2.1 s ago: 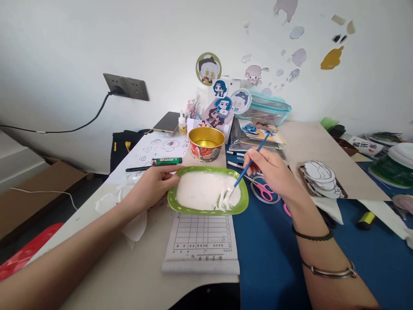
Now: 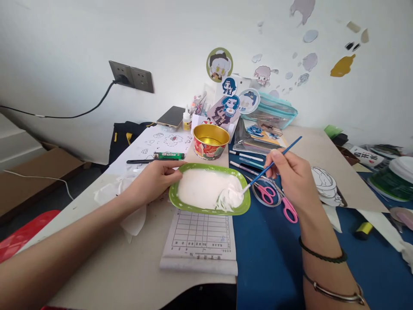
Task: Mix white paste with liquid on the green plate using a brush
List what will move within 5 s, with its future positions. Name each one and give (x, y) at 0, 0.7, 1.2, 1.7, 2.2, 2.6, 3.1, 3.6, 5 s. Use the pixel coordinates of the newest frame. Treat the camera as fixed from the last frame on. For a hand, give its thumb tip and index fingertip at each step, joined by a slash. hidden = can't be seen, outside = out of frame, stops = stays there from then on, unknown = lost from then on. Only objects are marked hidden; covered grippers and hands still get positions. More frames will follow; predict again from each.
blue-handled paintbrush: (268, 168) (256, 163) (258, 182) (244, 208) (236, 233) (218, 214) (215, 236) (256, 227) (245, 232)
right hand: (271, 149)/(264, 166) (264, 153)/(258, 169) (260, 173)/(255, 179) (250, 205)/(240, 208) (231, 216)/(225, 227) (225, 215)/(217, 222) (223, 225)/(214, 235) (245, 218)/(235, 224) (247, 224)/(237, 225)

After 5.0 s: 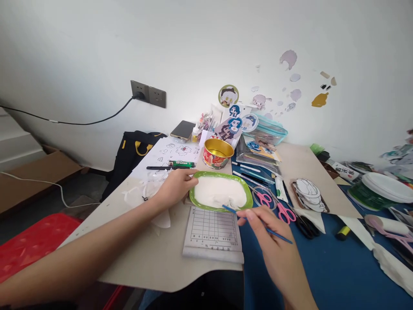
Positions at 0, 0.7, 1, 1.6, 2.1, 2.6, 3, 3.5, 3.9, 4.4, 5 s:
blue-handled paintbrush: (254, 223) (256, 211) (259, 213) (258, 216) (262, 213) (272, 203) (258, 172) (247, 181) (252, 178) (246, 181) (249, 180)
right hand: (256, 216)/(246, 219) (260, 204)/(250, 210) (264, 206)/(254, 209) (259, 212)/(250, 211) (261, 213)/(248, 213) (272, 193)/(260, 197) (250, 160)/(246, 178) (248, 166)/(243, 184) (249, 168)/(243, 184) (248, 169)/(243, 185) (244, 169)/(240, 185)

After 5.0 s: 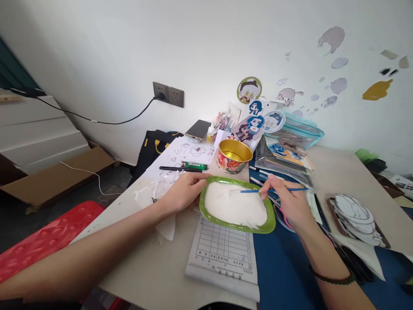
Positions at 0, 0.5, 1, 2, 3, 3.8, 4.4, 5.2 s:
blue-handled paintbrush: (268, 191) (265, 190) (280, 195) (276, 195) (280, 206) (290, 213) (293, 196) (263, 183)
right hand: (264, 178)/(256, 196) (263, 178)/(256, 197) (277, 176)/(271, 200) (278, 182)/(275, 205) (280, 192)/(279, 215) (287, 194)/(289, 217) (289, 189)/(284, 199) (267, 168)/(261, 179)

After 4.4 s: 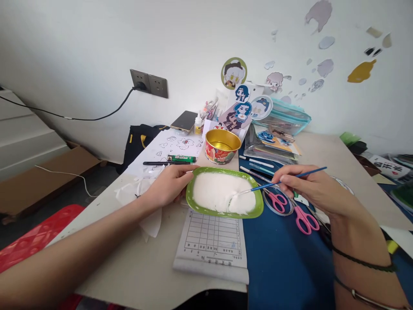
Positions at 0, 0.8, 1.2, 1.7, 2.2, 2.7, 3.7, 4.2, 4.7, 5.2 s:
blue-handled paintbrush: (279, 182) (249, 171) (246, 165) (252, 165) (246, 167) (240, 168) (243, 172) (241, 175) (241, 172) (247, 170)
right hand: (275, 174)/(272, 185) (253, 155)/(247, 167) (251, 155)/(246, 166) (254, 154)/(249, 165) (248, 155)/(244, 165) (245, 155)/(240, 166) (248, 156)/(242, 168) (251, 158)/(245, 169) (254, 158)/(247, 169) (256, 158)/(250, 169)

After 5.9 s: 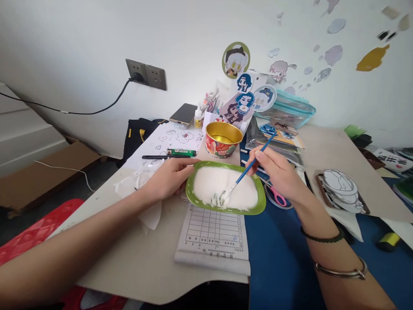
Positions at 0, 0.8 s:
blue-handled paintbrush: (250, 166) (261, 161)

